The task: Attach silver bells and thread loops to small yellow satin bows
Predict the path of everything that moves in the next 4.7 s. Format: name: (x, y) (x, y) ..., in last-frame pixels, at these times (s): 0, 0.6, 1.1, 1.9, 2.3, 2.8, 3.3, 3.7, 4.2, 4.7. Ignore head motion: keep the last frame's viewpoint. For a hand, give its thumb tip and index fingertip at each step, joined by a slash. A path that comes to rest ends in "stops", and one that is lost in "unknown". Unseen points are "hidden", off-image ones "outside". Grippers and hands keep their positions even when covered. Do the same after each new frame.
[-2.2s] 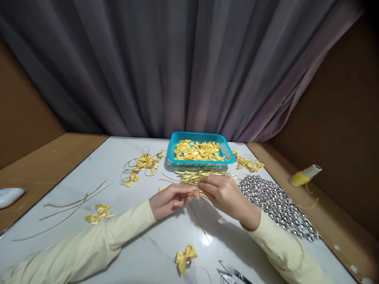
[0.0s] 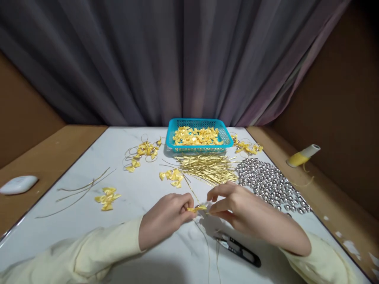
yellow satin bow with silver bell: (196, 209) (208, 183) (209, 182) (206, 189) (208, 193) (208, 190) (214, 182) (216, 182) (213, 188) (211, 195)
gold thread loop: (207, 215) (207, 198) (210, 205) (211, 203) (213, 204) (214, 204) (222, 199) (223, 199) (222, 206) (218, 209)
left hand: (195, 212)/(190, 215) (197, 188)/(207, 185) (206, 182)/(207, 192) (208, 182)/(206, 189) (211, 185)/(206, 192) (210, 182)/(202, 199) (209, 178)/(202, 185) (210, 178)/(209, 194) (210, 178)/(204, 207) (213, 187)/(204, 203)
right hand: (216, 209)/(215, 221) (225, 194)/(211, 192) (219, 191)/(210, 201) (213, 193)/(210, 198) (214, 192)/(210, 197) (218, 191)/(214, 200) (224, 186)/(221, 195) (226, 187)/(224, 196) (224, 192)/(221, 200) (222, 192)/(218, 205)

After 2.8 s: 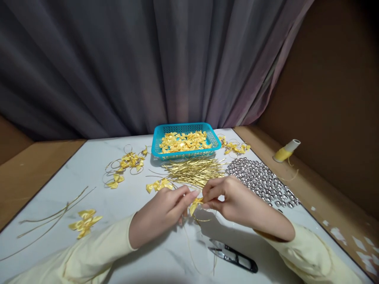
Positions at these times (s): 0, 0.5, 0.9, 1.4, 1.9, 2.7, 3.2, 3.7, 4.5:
yellow satin bow with silver bell: (196, 204) (201, 194) (202, 194) (199, 201) (198, 209) (202, 206) (203, 207) (206, 207) (202, 205)
gold thread loop: (203, 219) (211, 212) (212, 212) (210, 220) (207, 224) (212, 227) (211, 222) (210, 222) (210, 216)
left hand: (197, 195)/(190, 214) (195, 191)/(188, 199) (194, 193)/(194, 210) (196, 191)/(193, 223) (201, 200)/(193, 218) (205, 211)/(198, 219) (203, 208)/(197, 220) (206, 208)/(195, 222) (204, 203)/(197, 216)
right hand: (206, 203)/(203, 213) (212, 197)/(210, 208) (214, 198)/(212, 209) (213, 204)/(210, 213) (210, 204)/(207, 220) (213, 205)/(208, 214) (213, 204)/(211, 209) (216, 205)/(209, 199) (216, 201)/(213, 207)

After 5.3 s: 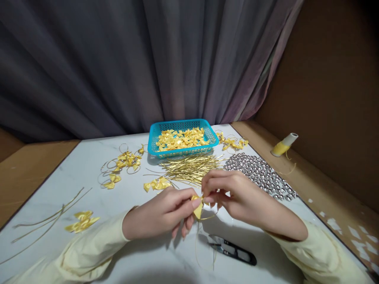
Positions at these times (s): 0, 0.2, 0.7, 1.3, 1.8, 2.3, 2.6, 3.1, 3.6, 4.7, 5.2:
gold thread loop: (208, 216) (211, 216) (211, 219) (211, 219) (209, 218) (204, 222) (205, 220) (205, 219) (206, 218) (206, 221) (208, 223)
right hand: (213, 196)/(210, 207) (211, 197)/(208, 206) (212, 201)/(211, 209) (212, 201)/(210, 210) (214, 200)/(209, 211) (213, 205)/(207, 202) (211, 202)/(207, 207) stops

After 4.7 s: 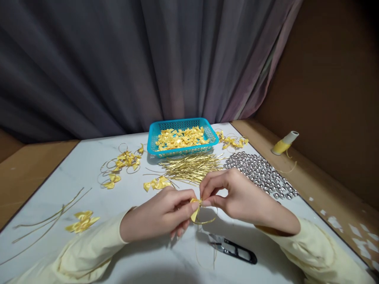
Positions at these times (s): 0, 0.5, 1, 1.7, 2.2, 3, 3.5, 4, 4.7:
yellow satin bow with silver bell: (195, 207) (194, 203) (194, 203) (193, 191) (191, 185) (190, 201) (185, 202) (183, 201) (181, 201)
gold thread loop: (205, 221) (207, 223) (205, 217) (201, 199) (194, 202) (197, 215) (191, 213) (188, 212) (186, 217)
thin gold thread strand: (199, 263) (199, 263) (199, 263) (199, 263) (199, 263) (207, 198) (211, 207) (207, 208) (226, 190)
left hand: (201, 206)/(188, 221) (203, 207)/(189, 220) (200, 204)/(186, 217) (197, 191)/(190, 206) (192, 188)/(186, 202) (191, 202)/(179, 217) (185, 203)/(173, 219) (182, 203)/(170, 217) (179, 204)/(168, 215)
right hand: (209, 202)/(205, 212) (211, 201)/(204, 210) (206, 200)/(206, 206) (198, 202)/(198, 199) (187, 206)/(186, 208) (205, 176)/(210, 181) (216, 208)/(217, 208) (207, 224)/(207, 212) (215, 194)/(221, 201)

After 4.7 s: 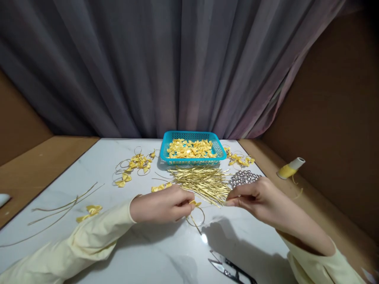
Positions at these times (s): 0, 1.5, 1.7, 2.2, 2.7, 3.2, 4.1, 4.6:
yellow satin bow with silver bell: (194, 205) (192, 215) (193, 215) (194, 206) (195, 205) (197, 204) (200, 194) (196, 208)
gold thread loop: (198, 220) (195, 230) (195, 231) (198, 221) (198, 223) (200, 221) (203, 212) (201, 220)
thin gold thread strand: (237, 201) hidden (223, 206) (228, 205) (227, 204) (227, 200) (225, 196) hidden
left hand: (192, 207)/(182, 216) (195, 214)/(183, 221) (195, 214)/(183, 220) (198, 203)/(183, 212) (201, 204)/(184, 214) (201, 203)/(186, 213) (202, 193)/(188, 209) (197, 206)/(197, 219)
right hand: (227, 203)/(231, 211) (210, 212)/(206, 220) (204, 214)/(211, 222) (209, 207)/(214, 215) (208, 207)/(214, 215) (206, 203)/(212, 210) (208, 197)/(212, 205) (198, 210)/(207, 224)

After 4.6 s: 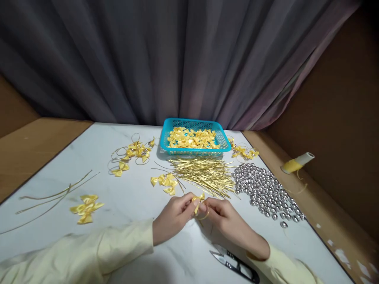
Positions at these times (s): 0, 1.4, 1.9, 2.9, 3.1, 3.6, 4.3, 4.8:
yellow satin bow with silver bell: (198, 202) (201, 210) (202, 211) (201, 206) (200, 205) (199, 201) (195, 196) (186, 179)
gold thread loop: (203, 215) (206, 214) (206, 215) (207, 216) (207, 216) (201, 213) (200, 201) (186, 187)
left hand: (200, 201)/(198, 213) (203, 206)/(194, 218) (203, 207)/(194, 219) (203, 205)/(196, 219) (203, 205)/(194, 219) (199, 200)/(189, 214) (196, 193)/(188, 208) (187, 177)/(183, 189)
right hand: (201, 205)/(210, 220) (208, 205)/(211, 216) (205, 203)/(216, 217) (206, 203)/(207, 218) (205, 205)/(209, 219) (205, 207)/(210, 218) (205, 206)/(206, 212) (214, 199)/(207, 203)

